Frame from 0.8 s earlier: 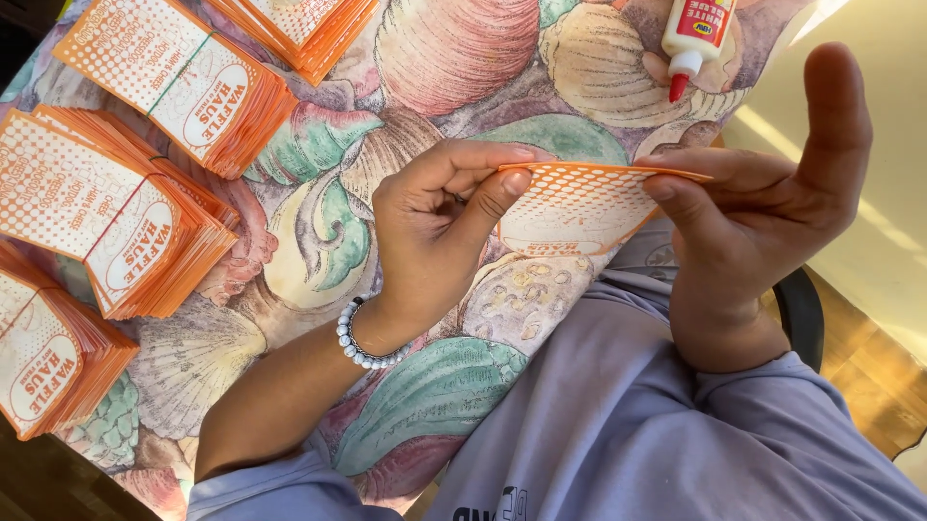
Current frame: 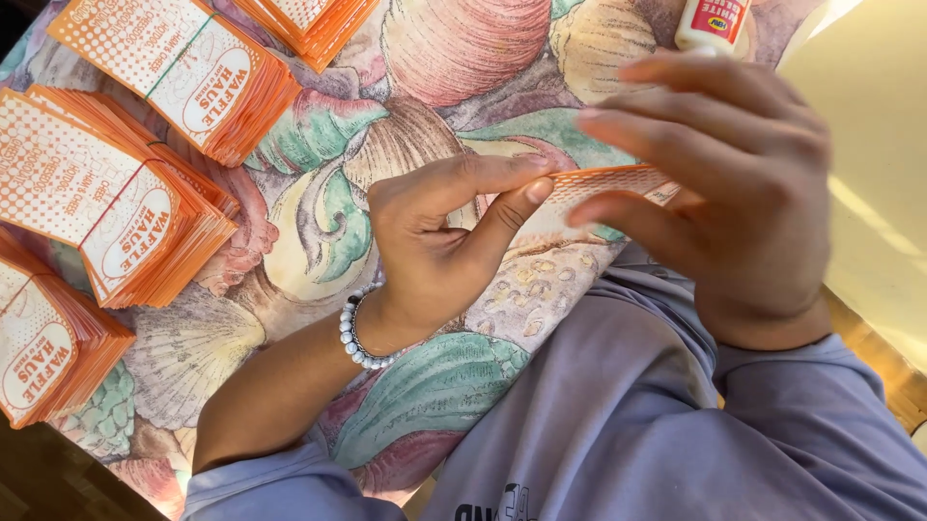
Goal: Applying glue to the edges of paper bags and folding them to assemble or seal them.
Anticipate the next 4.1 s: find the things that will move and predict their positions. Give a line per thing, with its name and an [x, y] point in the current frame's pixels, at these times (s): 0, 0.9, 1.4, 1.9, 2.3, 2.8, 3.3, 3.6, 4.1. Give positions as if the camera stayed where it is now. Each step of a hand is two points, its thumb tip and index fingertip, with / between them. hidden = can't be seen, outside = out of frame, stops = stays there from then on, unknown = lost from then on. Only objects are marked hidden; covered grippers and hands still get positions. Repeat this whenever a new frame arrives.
orange and white Waffle Haus paper bag: [587, 207] [595, 203] [598, 164] [599, 174] [600, 178] [615, 188] [608, 210] [594, 215] [604, 209]
left hand: [539, 184]/[538, 170] [561, 174]/[561, 134] [518, 131]/[517, 126] [514, 133]/[513, 130] [517, 137]/[515, 137] [531, 150]/[535, 156] [564, 245]/[578, 187] [562, 245]/[577, 186] [548, 254]/[560, 199]
right hand: [565, 206]/[592, 138] [632, 218]/[655, 75] [702, 134]/[819, 52] [693, 136]/[817, 60] [697, 135]/[817, 62] [719, 132]/[742, 125] [646, 150]/[651, 149] [612, 176]/[609, 171] [659, 153]/[654, 145]

